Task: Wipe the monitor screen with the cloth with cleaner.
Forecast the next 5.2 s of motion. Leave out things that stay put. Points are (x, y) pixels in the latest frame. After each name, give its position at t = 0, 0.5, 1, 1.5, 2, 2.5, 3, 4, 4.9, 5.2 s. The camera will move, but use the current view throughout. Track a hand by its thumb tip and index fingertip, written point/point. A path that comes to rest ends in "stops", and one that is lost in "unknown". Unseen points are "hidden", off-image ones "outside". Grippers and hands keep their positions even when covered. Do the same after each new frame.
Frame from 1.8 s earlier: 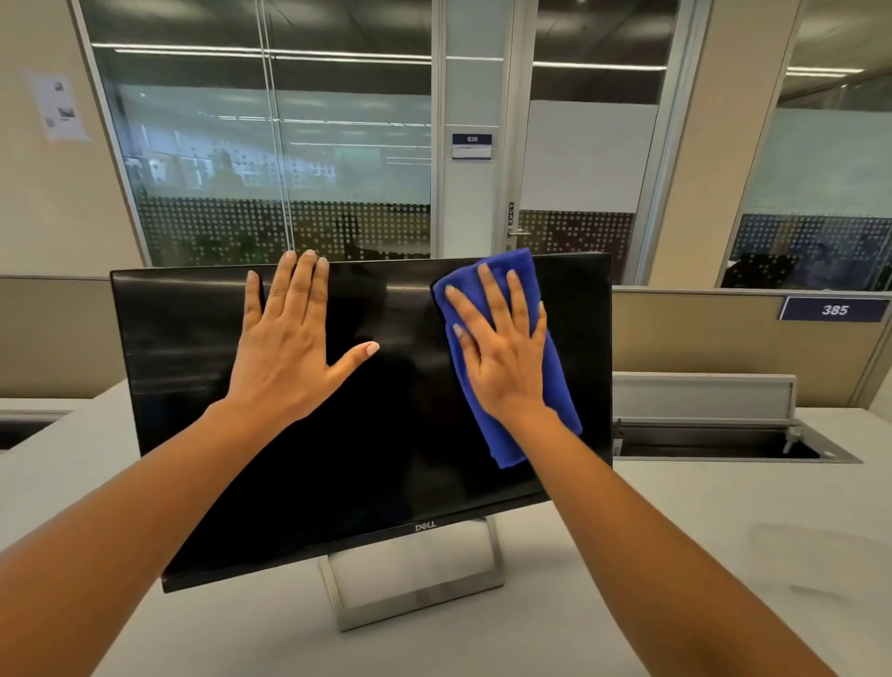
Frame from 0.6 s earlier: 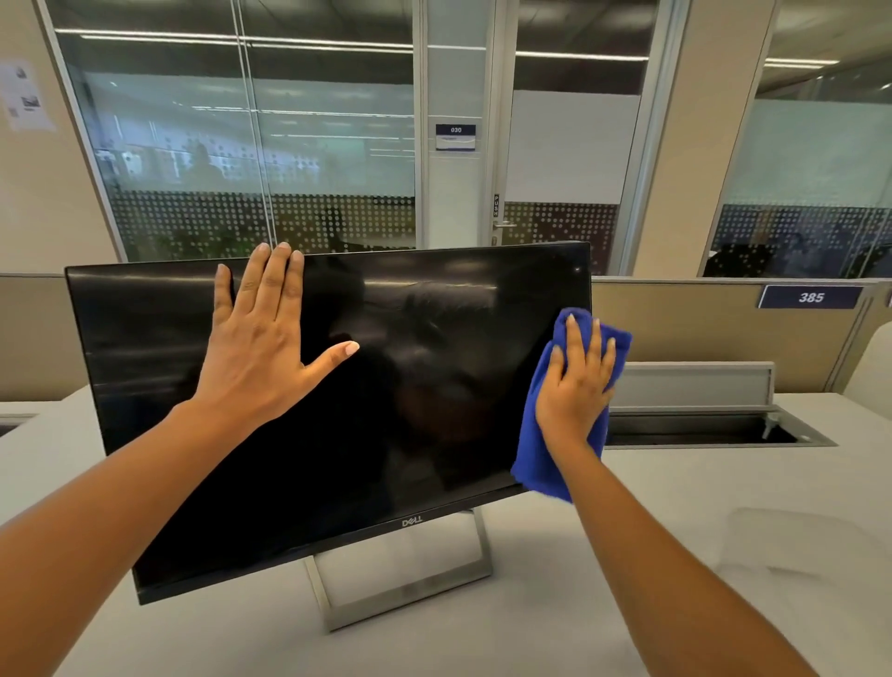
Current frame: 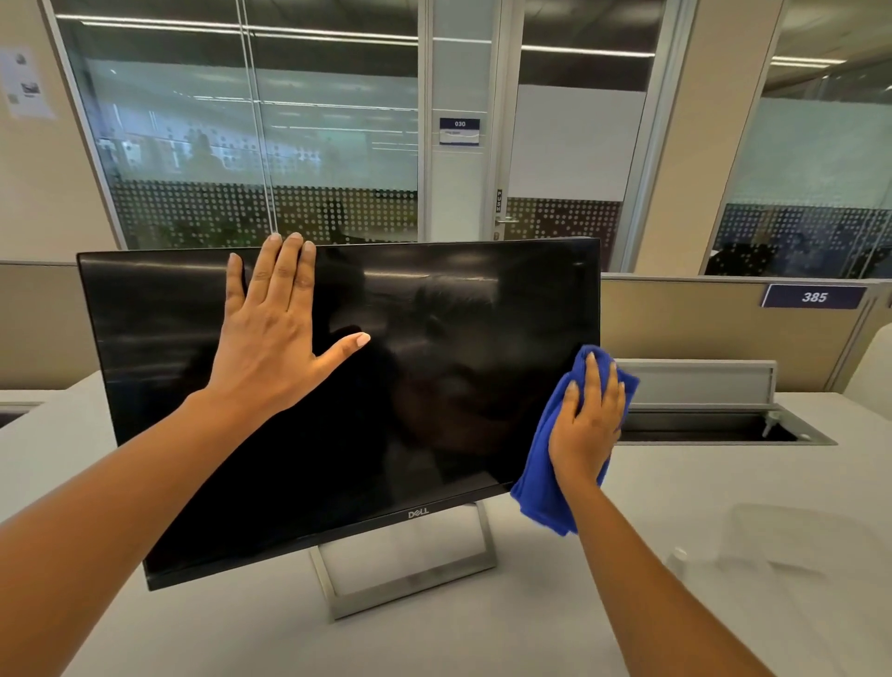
blue microfiber cloth: (573, 440) (459, 508) (526, 485) (350, 517) (268, 533) (229, 408) (307, 327) (403, 318) (318, 458) (349, 283)
left hand: (367, 329)/(306, 239) (364, 328)/(302, 238) (352, 326)/(301, 236) (240, 324)/(176, 238) (134, 322)/(68, 238) (47, 272)/(84, 229) (75, 286)/(79, 231) (80, 296)/(75, 234) (85, 290)/(79, 234) (90, 291)/(73, 233)
right hand: (573, 386)/(596, 361) (453, 459)/(480, 431) (530, 432)/(558, 405) (299, 543)/(266, 490) (227, 573)/(147, 548) (161, 415)/(111, 383) (255, 307)/(229, 258) (338, 281)/(337, 236) (281, 483)/(204, 490) (287, 288)/(241, 267)

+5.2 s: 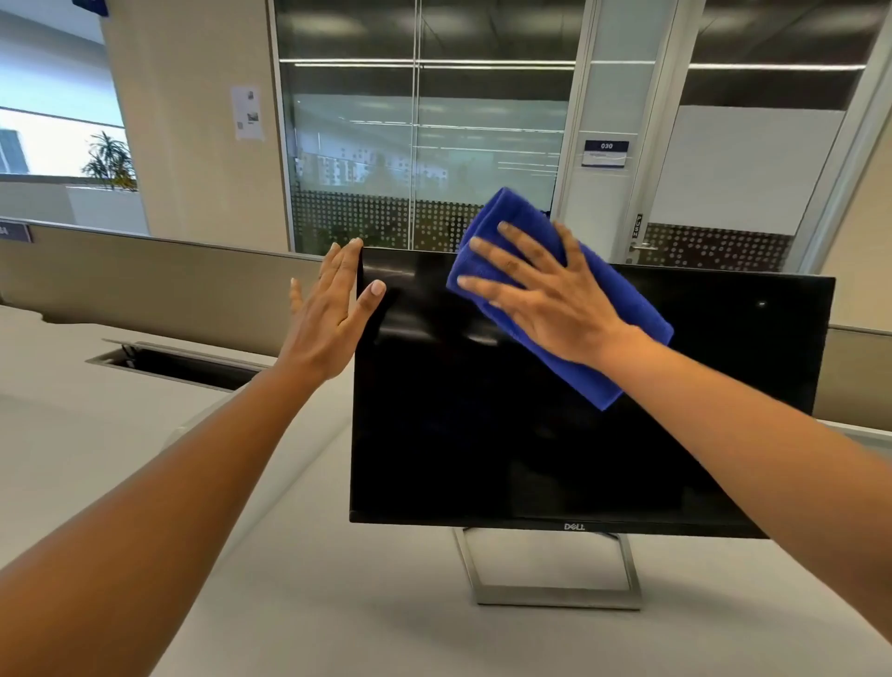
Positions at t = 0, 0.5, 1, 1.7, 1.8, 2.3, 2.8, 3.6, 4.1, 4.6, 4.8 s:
blue microfiber cloth: (557, 296) (555, 473) (631, 396) (660, 504) (664, 509) (780, 323) (768, 467) (586, 566) (420, 582) (408, 620) (512, 621)
left hand: (374, 280)/(354, 234) (403, 284)/(352, 238) (490, 289)/(447, 222) (538, 301)/(491, 240) (535, 301)/(491, 241) (526, 299)/(493, 242) (526, 301)/(492, 243) (535, 298)/(492, 242) (537, 297)/(492, 242) (541, 306)/(501, 247) (563, 341)/(524, 280)
right hand: (501, 294)/(466, 272) (518, 503)/(464, 494) (581, 402)/(530, 393) (627, 533)/(570, 522) (633, 534)/(577, 521) (725, 300)/(706, 261) (745, 423)/(780, 396) (610, 531)/(643, 507) (342, 630)/(363, 542) (403, 540)/(385, 490) (506, 535)/(492, 480)

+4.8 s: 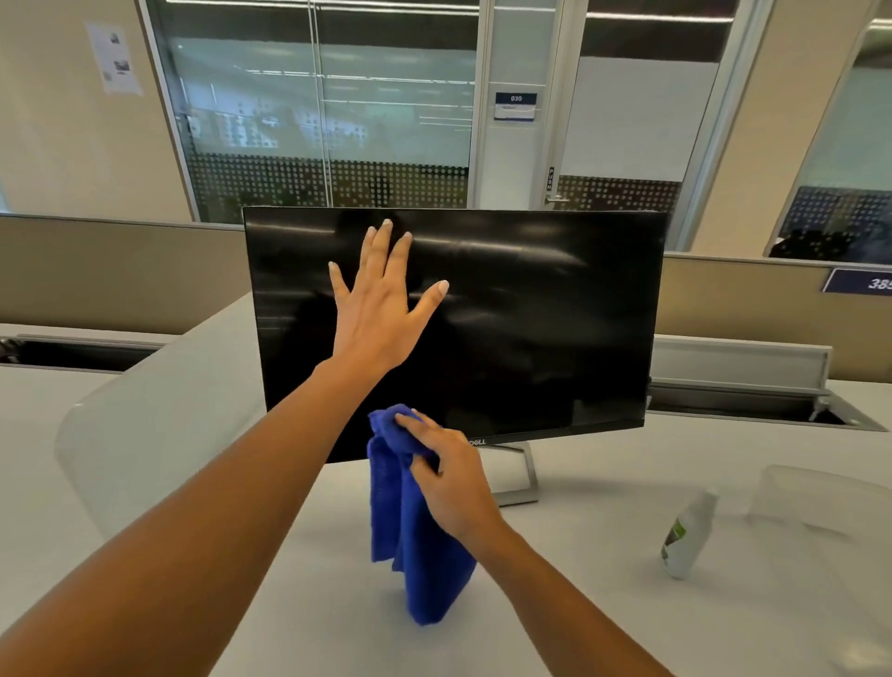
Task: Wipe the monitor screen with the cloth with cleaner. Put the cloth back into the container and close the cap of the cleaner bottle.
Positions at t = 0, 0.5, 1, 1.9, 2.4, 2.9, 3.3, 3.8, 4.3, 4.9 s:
blue microfiber cloth: (417, 514) (589, 505) (727, 485) outside outside outside stops
white cleaner spray bottle: (687, 535) (687, 535) (687, 535) (687, 535) (687, 535) (687, 535) (639, 538) (527, 587) (546, 572) (607, 574)
small clear bottle cap: (420, 601) (420, 601) (420, 601) (420, 601) (420, 601) (420, 601) (438, 589) (462, 573) (501, 555) (565, 522)
left hand: (441, 280)/(406, 229) (580, 431)/(592, 452) (689, 401)/(697, 405) outside/(845, 493) (872, 542)/(841, 502) (676, 482)/(668, 468) (471, 593)/(456, 553) (463, 563)/(458, 556) (497, 536)/(495, 530) (561, 502)/(565, 496)
right hand: (410, 451)/(397, 409) (563, 449)/(559, 403) (755, 454)/(755, 399) (887, 553)/(889, 537) (873, 590)/(871, 579) (687, 536)/(704, 498) (625, 531)/(633, 516) (511, 609)/(519, 559) (530, 585)/(536, 533) (580, 550)/(576, 538)

